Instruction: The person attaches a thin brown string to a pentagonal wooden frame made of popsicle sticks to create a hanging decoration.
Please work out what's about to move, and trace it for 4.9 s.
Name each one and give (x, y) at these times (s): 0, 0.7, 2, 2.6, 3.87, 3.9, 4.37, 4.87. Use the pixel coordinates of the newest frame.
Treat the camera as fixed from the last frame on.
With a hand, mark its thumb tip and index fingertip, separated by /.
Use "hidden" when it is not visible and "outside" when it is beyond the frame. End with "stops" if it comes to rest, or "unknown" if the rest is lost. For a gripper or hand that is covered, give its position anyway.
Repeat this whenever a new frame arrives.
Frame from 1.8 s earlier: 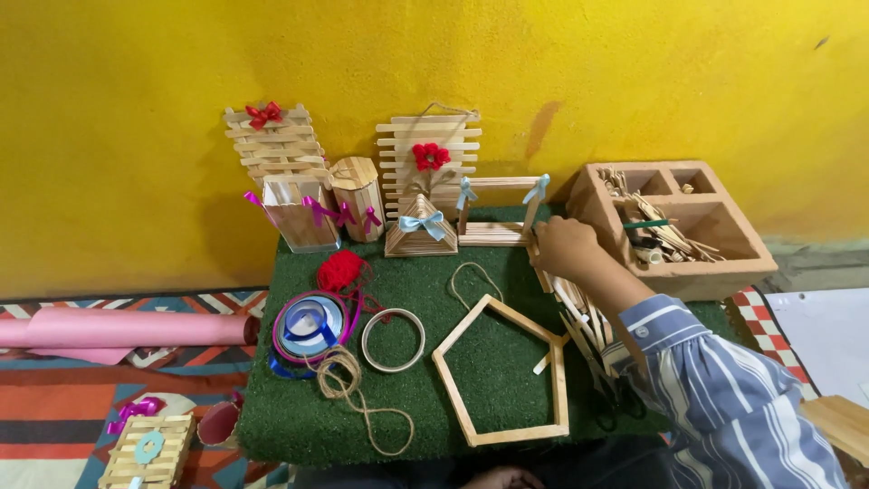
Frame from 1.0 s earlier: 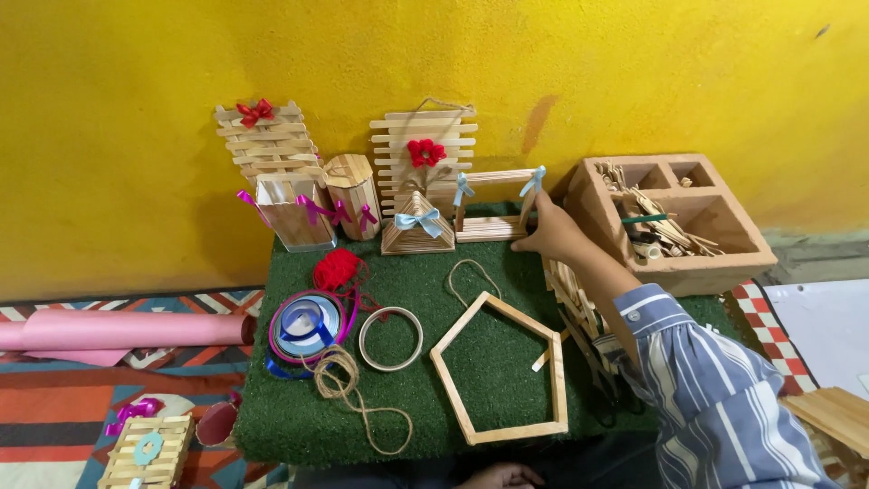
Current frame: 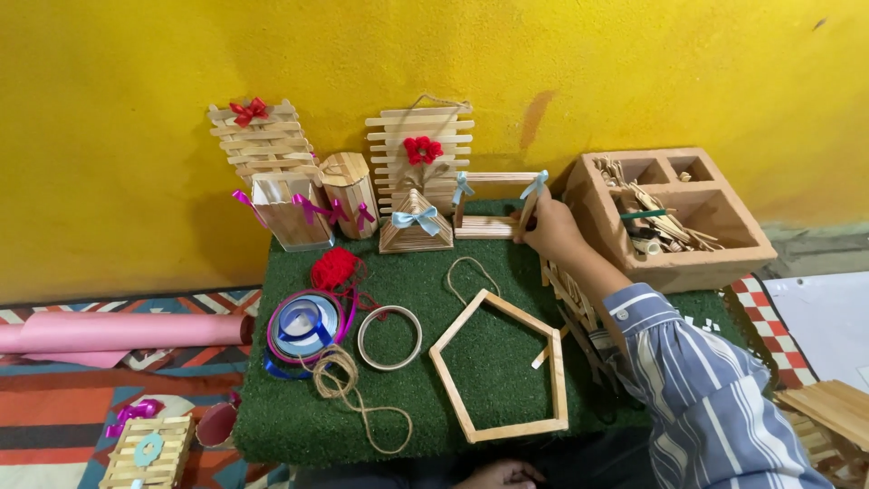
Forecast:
left hand: (531, 486)/(539, 481) (529, 487)/(538, 480) (529, 488)/(538, 480) (522, 480)/(532, 474) (524, 483)/(534, 477) (523, 484)/(534, 477) (527, 485)/(536, 478) outside
right hand: (519, 241)/(528, 192) (519, 242)/(523, 214) (513, 244)/(541, 173) (483, 248)/(483, 210) (474, 241)/(477, 235) (472, 247)/(479, 246) (494, 308)/(489, 285) (525, 309)/(516, 278)

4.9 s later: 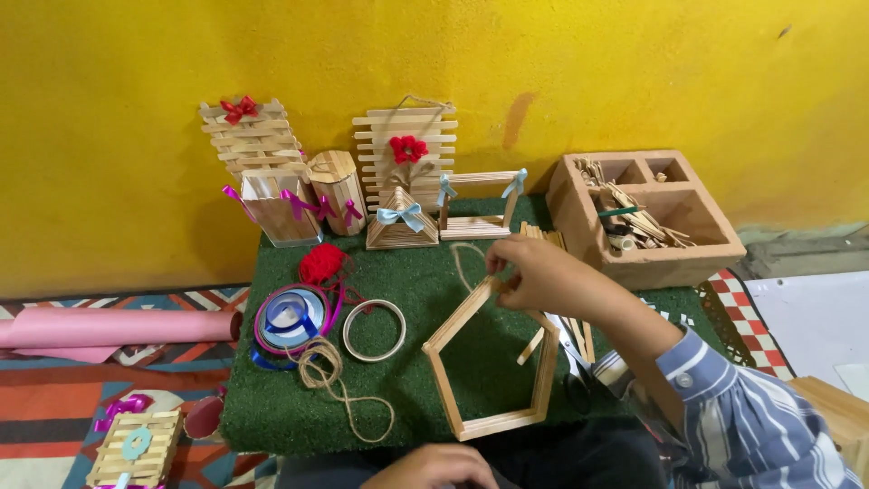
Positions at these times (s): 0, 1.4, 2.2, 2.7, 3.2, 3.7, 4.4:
pentagonal popsicle-stick frame with string loop: (493, 359) (521, 107) (522, 138) (519, 149) (509, 162) stops
left hand: (471, 486)/(472, 481) (496, 268)/(473, 228) stops
right hand: (502, 301)/(493, 271) (534, 73)/(552, 47) (537, 105)/(547, 86) (532, 120)/(541, 99) (519, 134)/(529, 108) (518, 138)/(534, 102) (549, 157)/(551, 133)

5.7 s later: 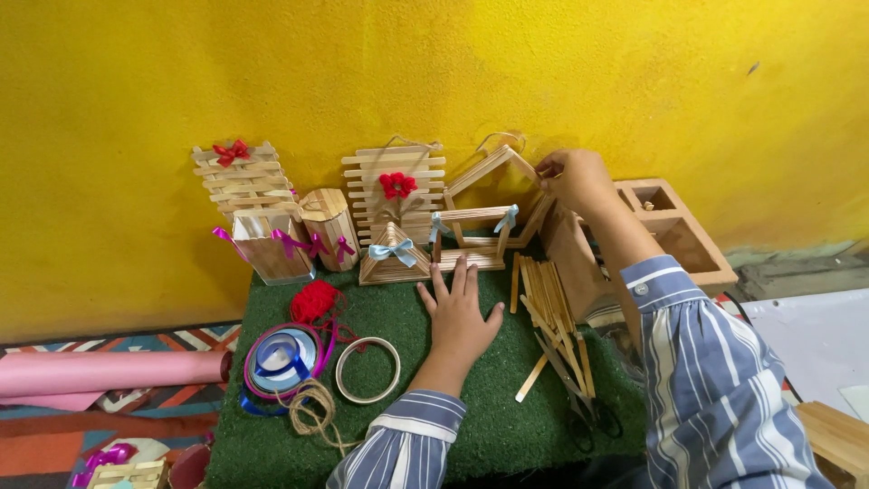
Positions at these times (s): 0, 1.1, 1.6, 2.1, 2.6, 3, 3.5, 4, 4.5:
pentagonal popsicle-stick frame with string loop: (500, 200) (500, 200) (500, 200) (500, 200) (498, 193) (549, 119) (479, 349) (458, 364) (460, 364)
left hand: (499, 307)/(474, 268) (500, 308)/(473, 266) (499, 308)/(474, 265) (498, 309)/(474, 267) (500, 309)/(475, 267) (493, 298)/(476, 266) (434, 342)/(409, 302) (410, 360)/(403, 333) (409, 364)/(404, 333)
right hand: (542, 191)/(541, 174) (523, 295)/(517, 270) (504, 284)/(507, 250) (551, 189)/(556, 180) (541, 178)/(545, 170) (620, 97)/(625, 85) (524, 309)/(527, 297) (512, 335)/(512, 320) (509, 338)/(513, 327)

